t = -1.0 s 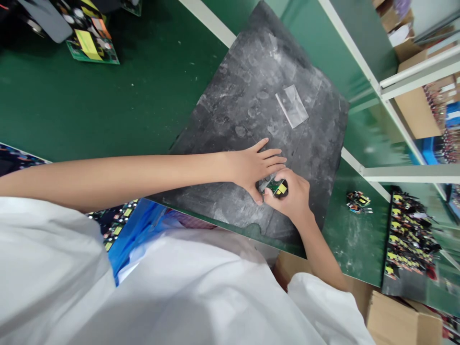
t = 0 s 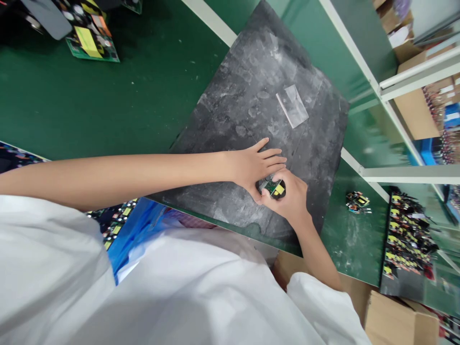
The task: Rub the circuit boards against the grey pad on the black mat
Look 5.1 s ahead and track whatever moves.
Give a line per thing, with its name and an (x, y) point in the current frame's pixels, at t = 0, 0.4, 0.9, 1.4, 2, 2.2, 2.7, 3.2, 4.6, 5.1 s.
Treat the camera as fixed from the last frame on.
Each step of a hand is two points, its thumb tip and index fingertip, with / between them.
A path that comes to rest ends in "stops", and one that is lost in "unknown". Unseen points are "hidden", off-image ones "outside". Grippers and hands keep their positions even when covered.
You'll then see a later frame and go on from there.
small green circuit board with yellow transformer: (275, 189) (275, 188) (275, 188) (275, 188) (275, 188) (275, 188) (275, 188) (274, 188) (280, 192) (289, 184)
right hand: (263, 189)/(273, 185) (264, 189)/(273, 184) (263, 189)/(273, 184) (264, 189)/(274, 184) (265, 189)/(274, 185) (264, 189)/(274, 186) (265, 189)/(274, 186) (265, 188)/(274, 186) (270, 191)/(279, 187) (275, 186)/(284, 183)

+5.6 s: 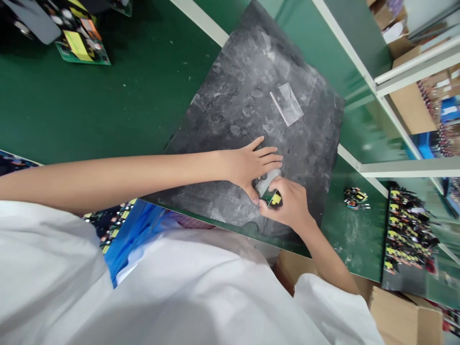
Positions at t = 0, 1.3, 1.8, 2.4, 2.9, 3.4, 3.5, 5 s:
small green circuit board with yellow transformer: (272, 198) (272, 194) (274, 190) (274, 191) (276, 188) (274, 192) stops

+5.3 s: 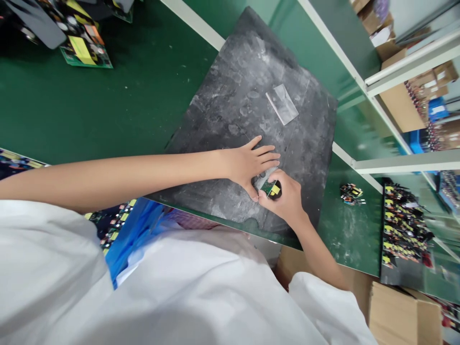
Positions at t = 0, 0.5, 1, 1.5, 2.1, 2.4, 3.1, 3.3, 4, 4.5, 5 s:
small green circuit board with yellow transformer: (271, 189) (277, 183) (275, 183) (279, 179) (279, 178) (275, 184) (276, 181) (277, 181) (271, 189) (280, 175) (276, 182)
right hand: (261, 191)/(270, 186) (265, 185)/(274, 181) (264, 185)/(274, 180) (266, 182)/(276, 177) (266, 181)/(275, 177) (264, 185)/(274, 180) (264, 183)/(274, 178) (264, 182)/(275, 178) (262, 185)/(272, 181) (266, 180)/(276, 177) (265, 183)/(274, 177)

